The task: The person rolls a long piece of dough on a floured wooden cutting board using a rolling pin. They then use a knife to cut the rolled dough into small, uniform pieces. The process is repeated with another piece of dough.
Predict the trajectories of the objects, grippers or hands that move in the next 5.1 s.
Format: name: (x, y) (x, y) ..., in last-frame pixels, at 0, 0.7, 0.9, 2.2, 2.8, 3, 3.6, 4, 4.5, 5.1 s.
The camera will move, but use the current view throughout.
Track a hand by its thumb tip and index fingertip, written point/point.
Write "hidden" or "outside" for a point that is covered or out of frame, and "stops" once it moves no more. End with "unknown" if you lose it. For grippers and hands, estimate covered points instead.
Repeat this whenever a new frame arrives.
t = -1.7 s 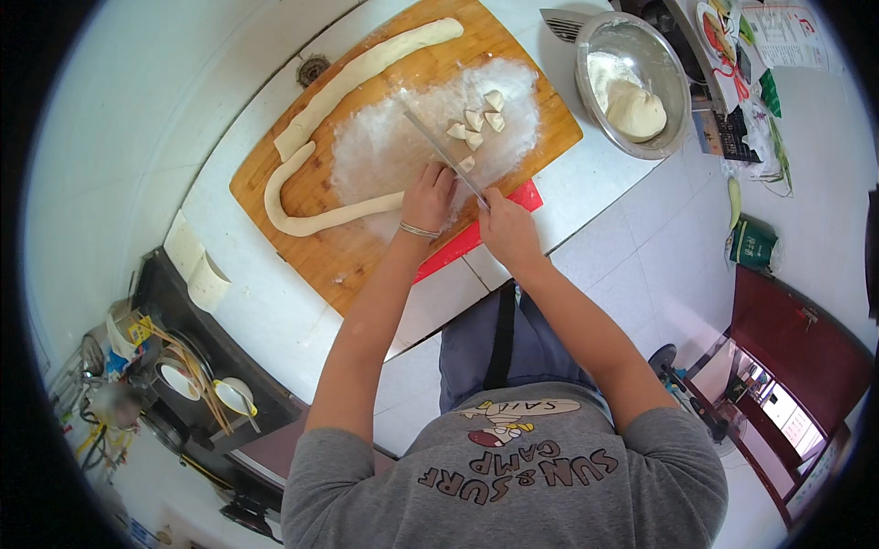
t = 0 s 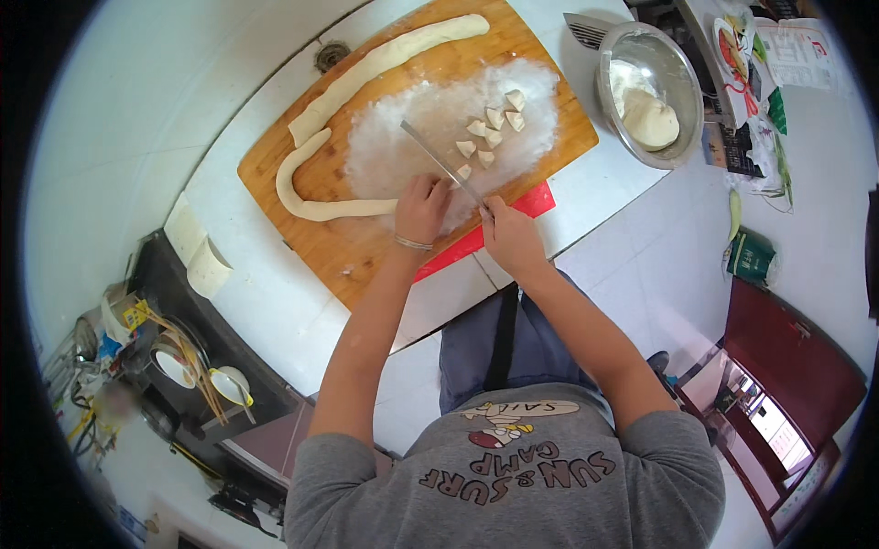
cleaver with wooden handle: (446, 167) (448, 154) (442, 155) (430, 187) (424, 159) (404, 174) (419, 160) (424, 193) (420, 179) (406, 192)
thin smooth dough rope: (330, 210) (331, 208) (323, 209) (329, 211) (322, 209) (321, 208) (327, 213) (347, 215) (344, 213) (340, 215)
left hand: (448, 194)/(448, 182) (438, 199)/(433, 186) (427, 192)/(419, 180) (434, 205)/(430, 197) (413, 193)/(402, 183) (414, 192)/(402, 183) (402, 215)/(399, 200) (429, 219)/(424, 209) (420, 223)/(412, 210) (413, 210)/(402, 203)
right hand: (485, 211)/(490, 208) (476, 205)/(484, 197) (471, 208)/(477, 200) (464, 231)/(471, 223) (454, 208)/(461, 202) (442, 218)/(449, 212) (451, 209)/(457, 202) (463, 235)/(470, 226) (453, 220)/(460, 212) (442, 234)/(449, 228)

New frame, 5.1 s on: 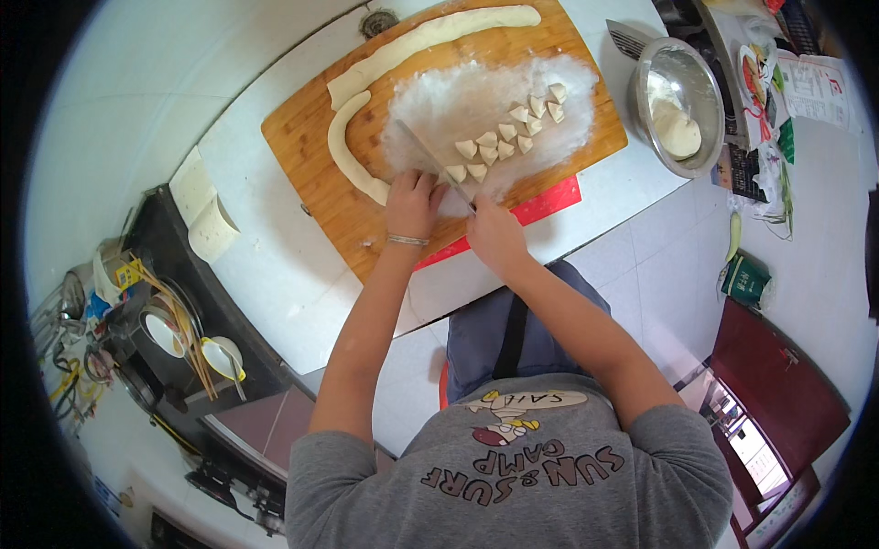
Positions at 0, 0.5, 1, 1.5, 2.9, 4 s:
cleaver with wooden handle: (439, 169) (448, 161) (439, 186) (440, 175) (432, 173) (718, 151)
thin smooth dough rope: (368, 184) (378, 200) (379, 198) (363, 197) (352, 188) (356, 207)
left hand: (444, 187)/(435, 179) (441, 210)/(436, 194) (446, 210)/(440, 196) (415, 204)/(403, 192) (402, 211)/(395, 190) (639, 104)/(654, 95)
right hand: (471, 215)/(478, 210) (475, 204)/(483, 199) (477, 228)/(485, 224) (469, 213)/(477, 211) (465, 216)/(469, 210) (712, 196)/(709, 195)

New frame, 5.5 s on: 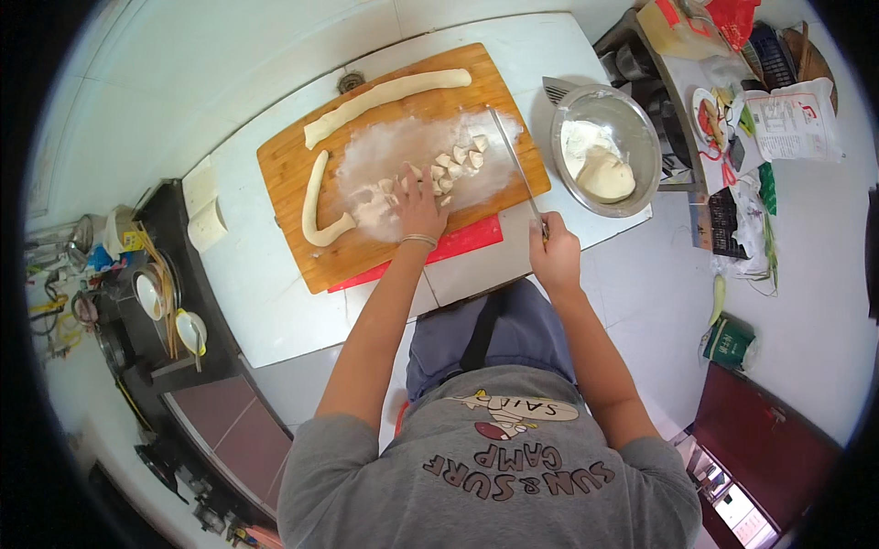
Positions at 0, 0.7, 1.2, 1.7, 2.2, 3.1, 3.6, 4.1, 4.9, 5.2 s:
cleaver with wooden handle: (519, 167) (539, 173) (525, 168) (512, 163) (514, 169) (521, 175) (519, 174) (475, 184) (514, 205) (498, 234)
thin smooth dough rope: (310, 224) (310, 224) (310, 224) (310, 224) (310, 224) (310, 224) (310, 224) (335, 211) (366, 195) (367, 193)
bunch of small dough pieces: (437, 173) (427, 163) (426, 145) (405, 154) (403, 128) (454, 152) (484, 127) stops
left hand: (447, 204)/(428, 167) (432, 190)/(424, 153) (453, 166)/(452, 130) (447, 200)/(447, 164) (418, 137)/(399, 106) (457, 179)/(436, 145) (442, 167)/(430, 134) (397, 209)/(401, 194) (350, 213)/(340, 198) (359, 207)/(353, 187)
right hand: (534, 224)/(539, 218) (547, 220)/(552, 219) (539, 219)/(544, 216) (528, 215)/(534, 212) (527, 215)/(533, 216) (531, 220)/(537, 221) (529, 219)/(534, 218) (490, 228)/(496, 228) (528, 253)/(540, 233) (528, 269)/(530, 248)

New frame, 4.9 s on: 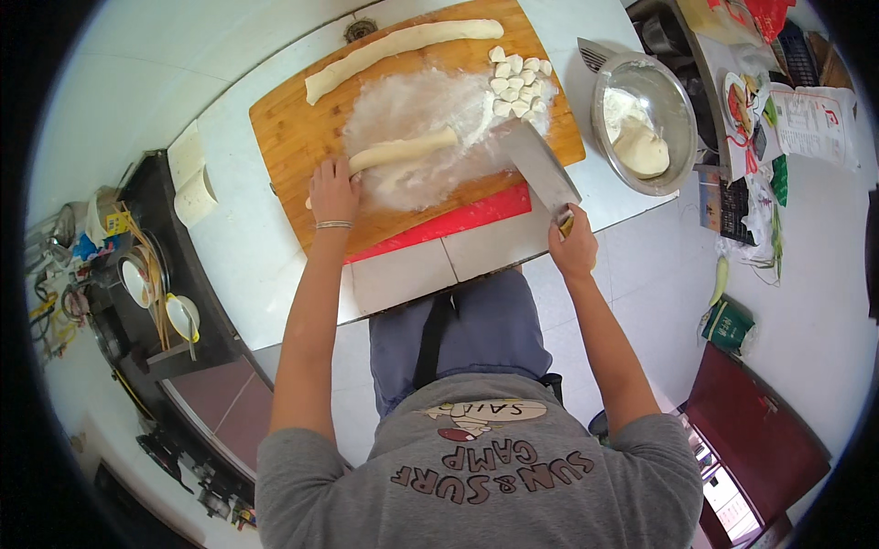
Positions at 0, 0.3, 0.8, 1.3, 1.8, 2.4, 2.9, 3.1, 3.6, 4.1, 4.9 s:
cleaver with wooden handle: (543, 172) (523, 201) (526, 217) stops
thin smooth dough rope: (376, 155) (377, 152) (375, 151) (376, 157) (387, 183) (387, 180) (384, 187) (379, 156) (394, 165) (395, 178) (383, 158)
left hand: (357, 175)/(345, 159) (367, 168)/(361, 147) (373, 168)/(371, 144) (385, 144)/(373, 123) (372, 185)/(359, 157) (334, 188)/(319, 165) (320, 198)/(303, 174) (326, 147)/(305, 123) (381, 170)/(373, 144) (368, 189)/(361, 165) (330, 151)/(314, 128)
right hand: (556, 225)/(570, 204) (554, 242)/(559, 219) (564, 231)/(557, 213) (470, 177)/(470, 146) (405, 175)/(395, 149) (430, 147)/(424, 118) (443, 139)/(441, 106) (405, 106)/(404, 72) (413, 172)/(406, 142) (435, 172)/(432, 138) (430, 126)/(431, 91)

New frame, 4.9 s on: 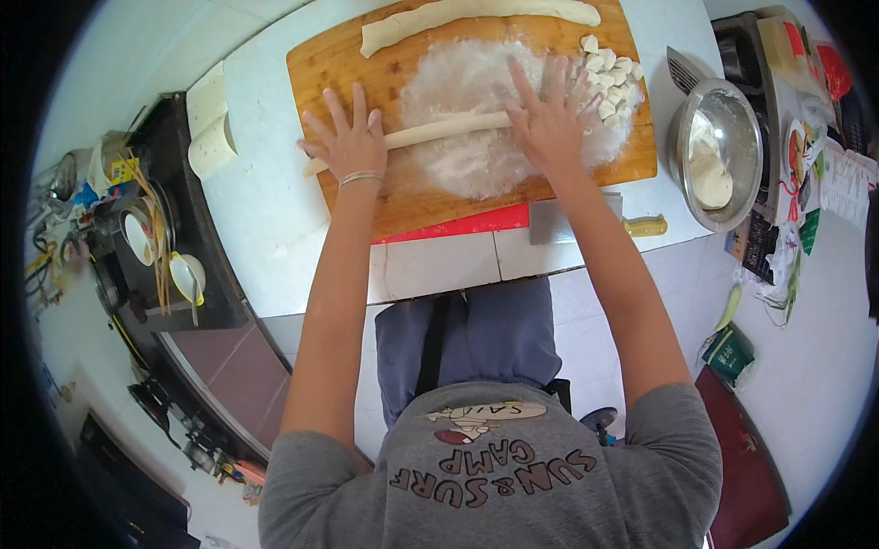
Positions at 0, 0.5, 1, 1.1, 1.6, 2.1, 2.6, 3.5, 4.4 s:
thin smooth dough rope: (439, 130) (454, 156) (449, 152) (448, 151) (448, 139) (449, 141) (448, 147) (433, 155) (417, 158)
left hand: (379, 113)/(364, 85) (446, 163)/(446, 129) (422, 160)/(419, 126) (415, 157)/(411, 124) (465, 152)/(467, 119) (530, 132)/(534, 112) (474, 137)/(468, 103) (365, 135)/(348, 108) (323, 181)/(299, 187)
right hand: (503, 106)/(512, 67) (485, 178)/(488, 138) (512, 174)/(524, 130) (514, 169)/(526, 125) (596, 185)/(611, 153) (620, 234)/(616, 206) (476, 139)/(477, 99) (508, 109)/(508, 74) (504, 108)/(517, 68)

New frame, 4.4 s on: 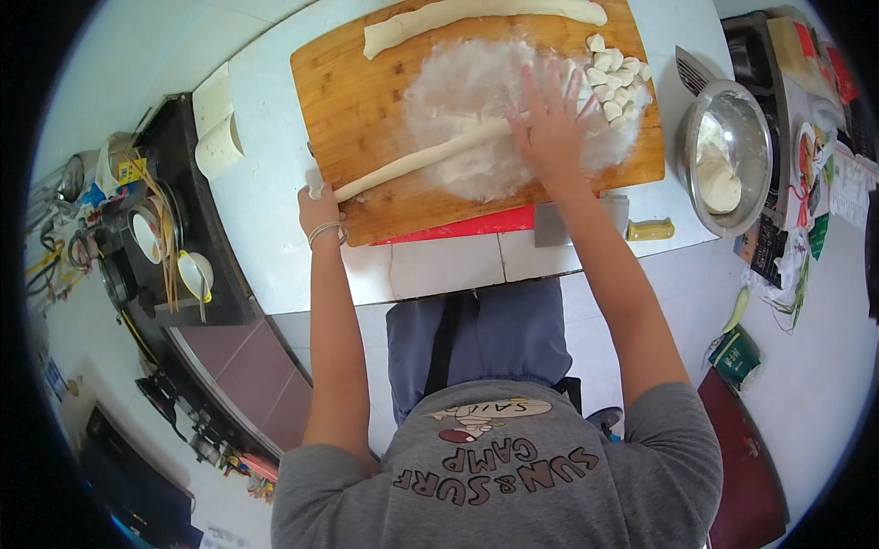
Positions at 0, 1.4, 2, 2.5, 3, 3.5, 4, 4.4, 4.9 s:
cleaver with wooden handle: (591, 222) (591, 222) (591, 222) (589, 220) (600, 237) (510, 135) (517, 117) (548, 88) (556, 136)
thin smooth dough rope: (423, 158) (434, 138) (426, 143) (422, 148) (415, 149) (408, 150) (409, 150) (416, 153) (439, 152)
left hand: (329, 179)/(306, 185) (409, 136)/(410, 100) (391, 146)/(387, 111) (510, 147)/(513, 124) (499, 144)/(496, 126) (495, 137)/(492, 126) (502, 139)/(498, 127) (495, 147)/(502, 132) (529, 153)/(536, 145)
right hand: (510, 108)/(523, 68) (475, 106)/(475, 71) (506, 112)/(511, 71) (628, 236)/(623, 210) (634, 269)/(631, 235) (539, 193)/(542, 183) (531, 185)/(539, 178) (560, 146)/(564, 137) (568, 192)/(571, 188)

